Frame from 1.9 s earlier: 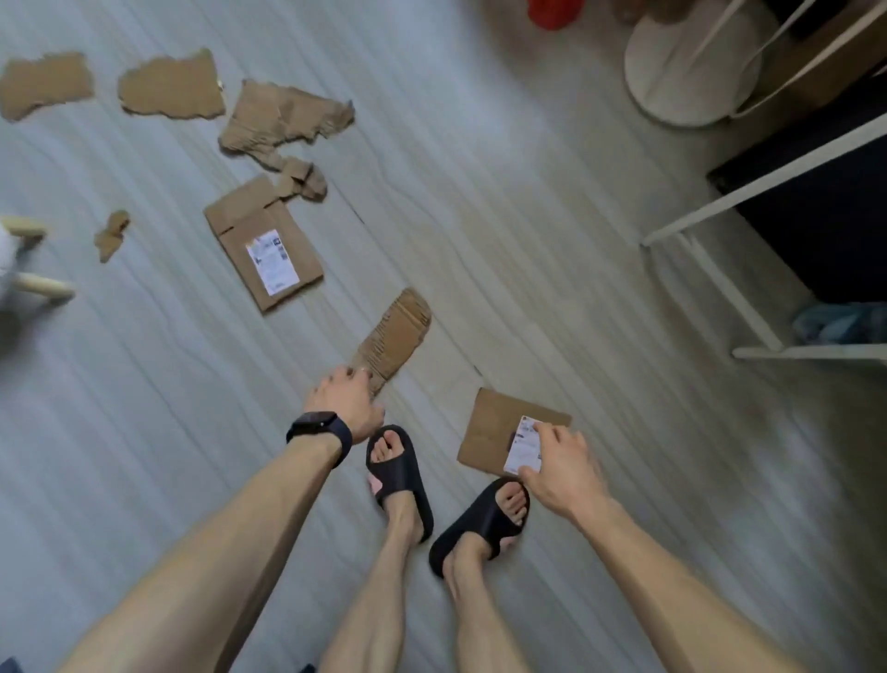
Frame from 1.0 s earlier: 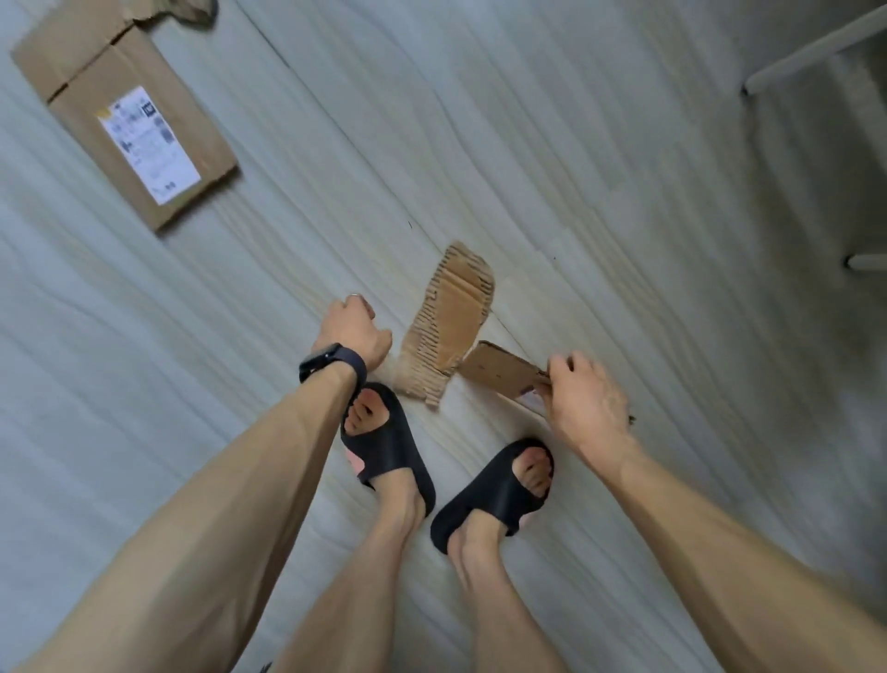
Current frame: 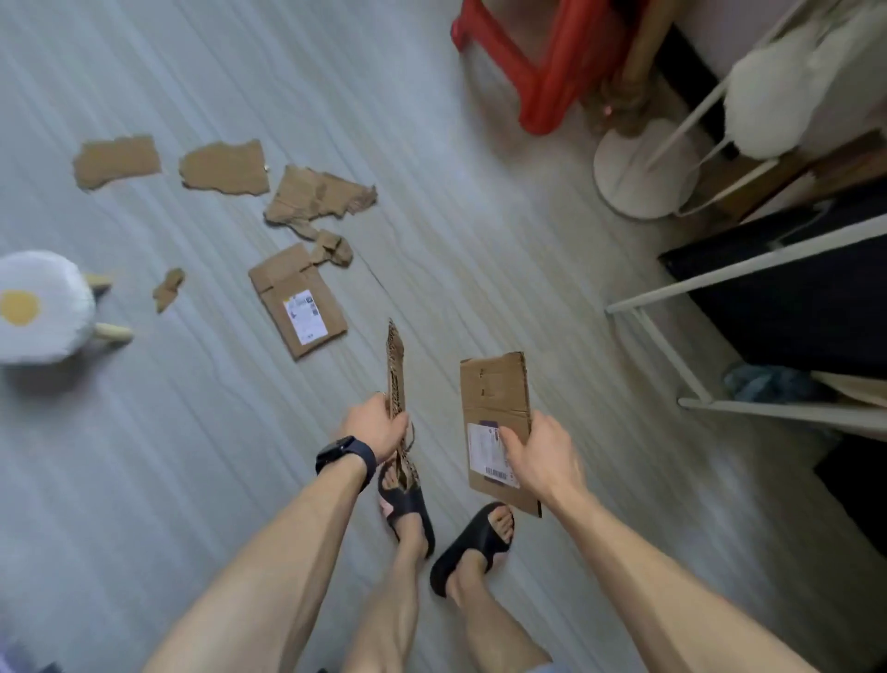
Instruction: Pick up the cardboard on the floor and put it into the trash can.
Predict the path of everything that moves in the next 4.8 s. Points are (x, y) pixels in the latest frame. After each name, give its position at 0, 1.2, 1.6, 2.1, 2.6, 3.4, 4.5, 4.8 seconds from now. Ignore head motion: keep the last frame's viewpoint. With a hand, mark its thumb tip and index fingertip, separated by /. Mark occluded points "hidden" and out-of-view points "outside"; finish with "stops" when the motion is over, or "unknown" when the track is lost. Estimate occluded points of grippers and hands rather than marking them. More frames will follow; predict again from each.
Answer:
long torn cardboard strip: (396, 389) outside outside outside outside outside hidden hidden
small square cardboard with label: (498, 427) outside outside outside outside outside hidden hidden
left hand: (404, 414)/(393, 419) outside outside outside outside outside outside outside
right hand: (504, 425)/(515, 426) outside outside outside outside outside outside outside

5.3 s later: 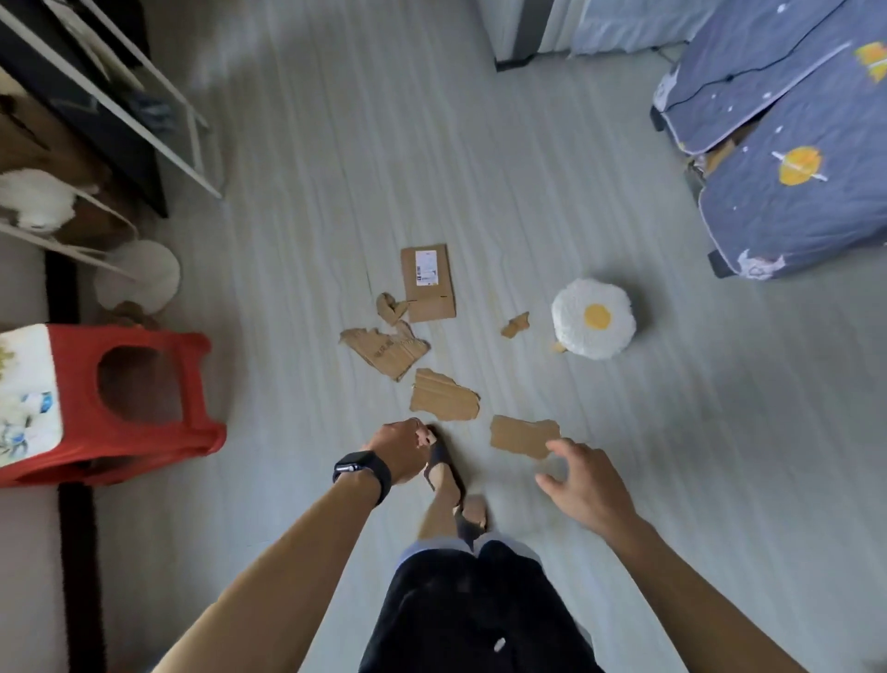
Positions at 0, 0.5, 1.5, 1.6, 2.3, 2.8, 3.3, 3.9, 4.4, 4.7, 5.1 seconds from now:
tapered torn cardboard piece: (443, 397) (443, 397) (472, 400) (478, 389) (288, 498) outside outside outside outside outside hidden
rectangular torn cardboard piece: (524, 436) (524, 436) (517, 411) (520, 398) (373, 378) outside outside outside outside hidden hidden
left hand: (425, 443)/(428, 435) (459, 397)/(456, 391) (460, 397)/(463, 390) (461, 397)/(461, 386) (240, 530)/(232, 534) outside outside outside outside outside outside
right hand: (536, 474)/(546, 445) (537, 428)/(541, 413) (525, 420)/(531, 420) (529, 407)/(535, 406) (401, 385)/(414, 380) outside outside outside outside outside outside

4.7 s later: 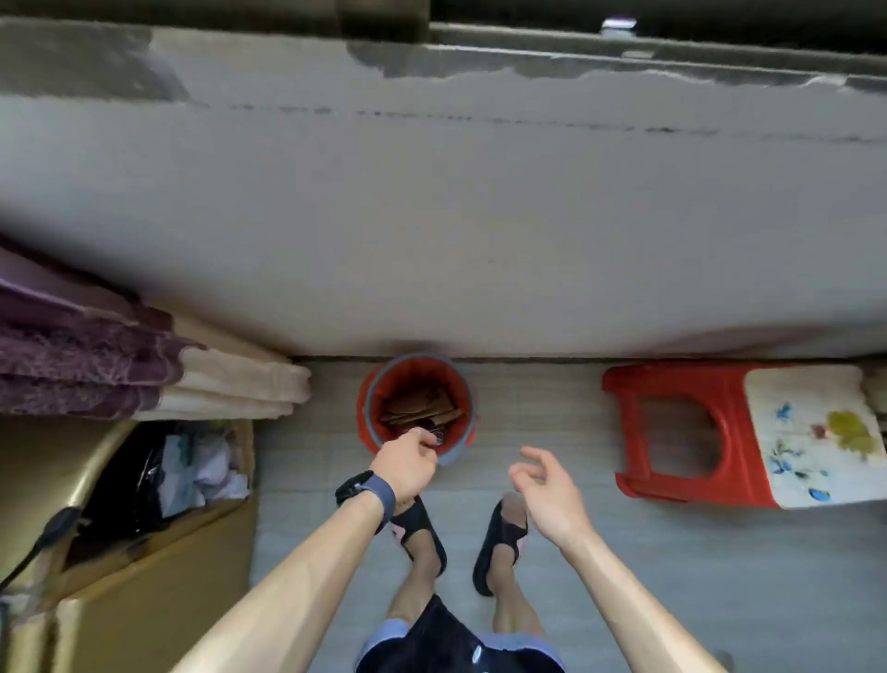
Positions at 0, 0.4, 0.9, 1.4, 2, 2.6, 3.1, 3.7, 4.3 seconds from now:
left hand: (426, 449)/(434, 441) (638, 567)/(639, 551) outside outside outside outside outside outside outside
right hand: (514, 471)/(517, 452) outside/(719, 659) outside outside outside outside outside outside outside

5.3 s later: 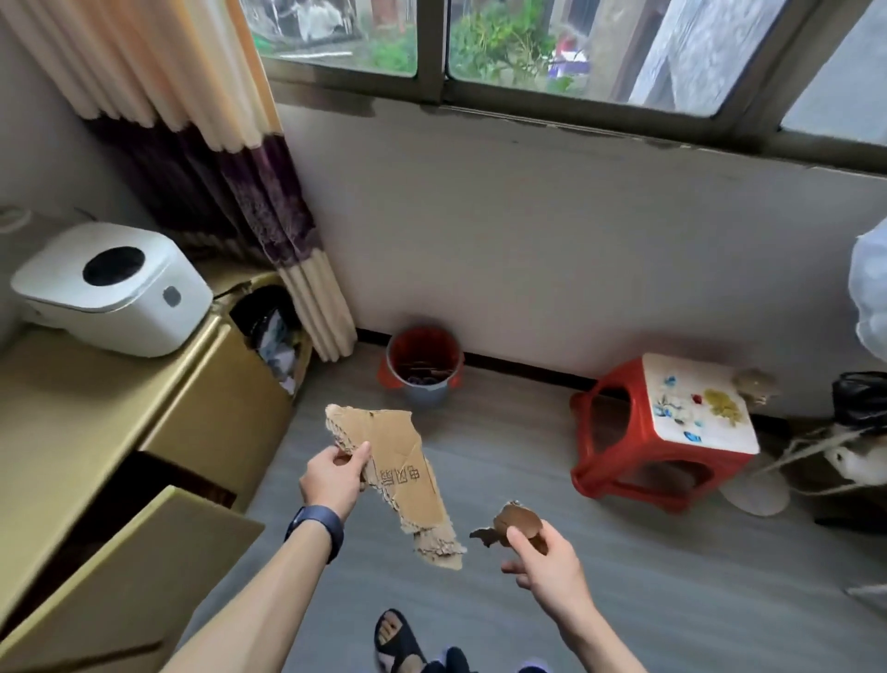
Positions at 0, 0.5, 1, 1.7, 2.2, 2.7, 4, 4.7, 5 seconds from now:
jagged cardboard with printed characters: (399, 475) (415, 385) (438, 354) (420, 368) stops
small cardboard scrap: (513, 525) (457, 378) (457, 329) hidden hidden hidden hidden hidden hidden
left hand: (368, 441)/(363, 465) (385, 354)/(383, 365) (402, 339)/(394, 342) (389, 388)/(395, 368) (421, 371)/(421, 369) (556, 470)/(559, 468) outside outside outside
right hand: (512, 533)/(506, 527) (453, 394)/(458, 397) (451, 336)/(456, 340) (430, 391)/(441, 378) (466, 378)/(479, 377) (604, 576)/(615, 587) outside outside outside

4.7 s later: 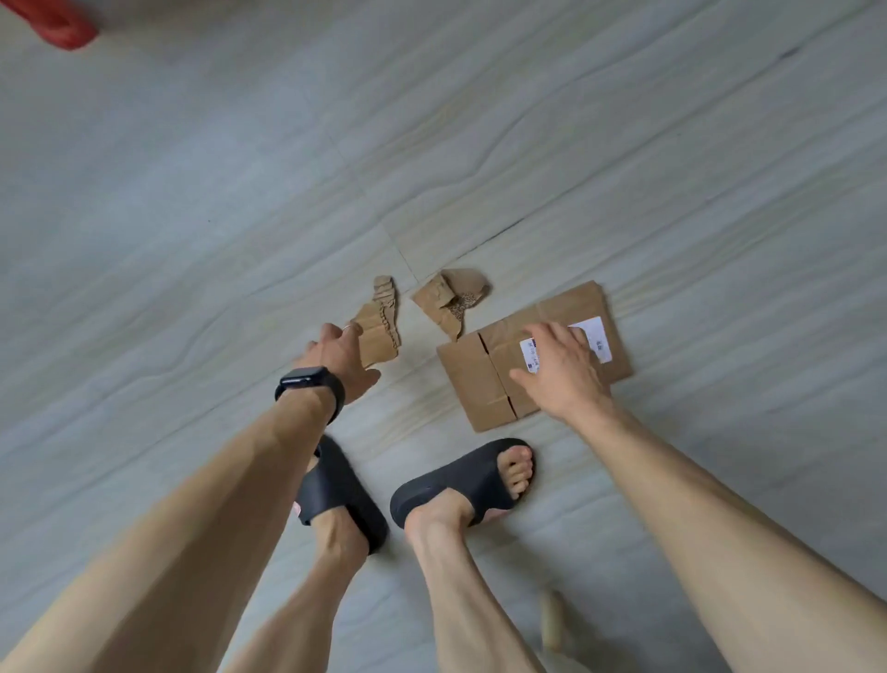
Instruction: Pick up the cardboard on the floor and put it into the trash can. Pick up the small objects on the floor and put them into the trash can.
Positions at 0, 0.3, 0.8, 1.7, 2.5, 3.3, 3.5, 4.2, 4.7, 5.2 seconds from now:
flattened cardboard box with label: (532, 355) (535, 352) (501, 365) (308, 435) hidden hidden hidden outside stops
crumpled cardboard scrap: (450, 298) (450, 298) (450, 298) (202, 434) hidden hidden hidden hidden hidden hidden
pointed torn cardboard piece: (374, 330) (376, 327) (353, 357) (92, 424) hidden hidden hidden outside hidden hidden
left hand: (376, 375)/(357, 335) (394, 349)/(357, 313) (359, 357)/(348, 358) (27, 498)/(29, 479) unknown
right hand: (512, 372)/(529, 332) (507, 367)/(511, 311) (482, 350)/(484, 337) (300, 506)/(247, 471) unknown

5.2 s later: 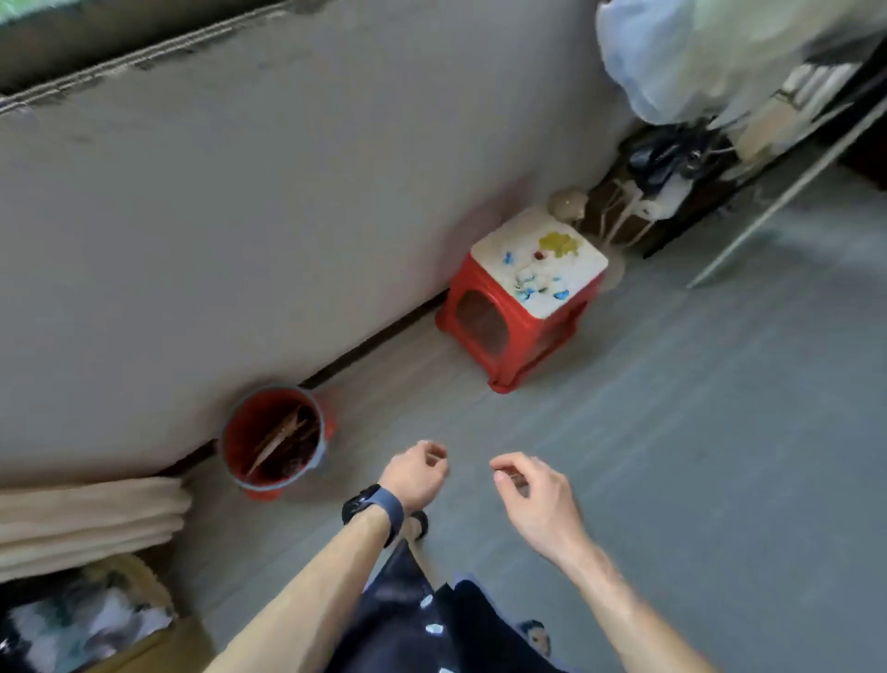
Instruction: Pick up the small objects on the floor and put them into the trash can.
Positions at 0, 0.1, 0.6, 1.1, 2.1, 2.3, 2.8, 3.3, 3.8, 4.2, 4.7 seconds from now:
tiny shiny bead: (672, 550) (672, 550) (672, 550) (672, 550) (672, 550) (672, 550) (631, 557) (627, 558) (861, 583) outside outside
left hand: (446, 461)/(449, 458) (524, 514)/(522, 506) (705, 599)/(684, 592) (695, 542)/(685, 535) (640, 529)/(638, 516) (661, 527)/(666, 511) (596, 533)/(620, 521) (599, 525)/(612, 518) (783, 524)/(762, 511) outside outside
right hand: (498, 478)/(491, 472) (581, 543)/(575, 532) outside/(804, 672) (752, 609)/(750, 607) (678, 577)/(675, 579) (675, 572)/(680, 576) (628, 564)/(631, 569) (623, 560)/(622, 564) (848, 583)/(849, 586) outside outside

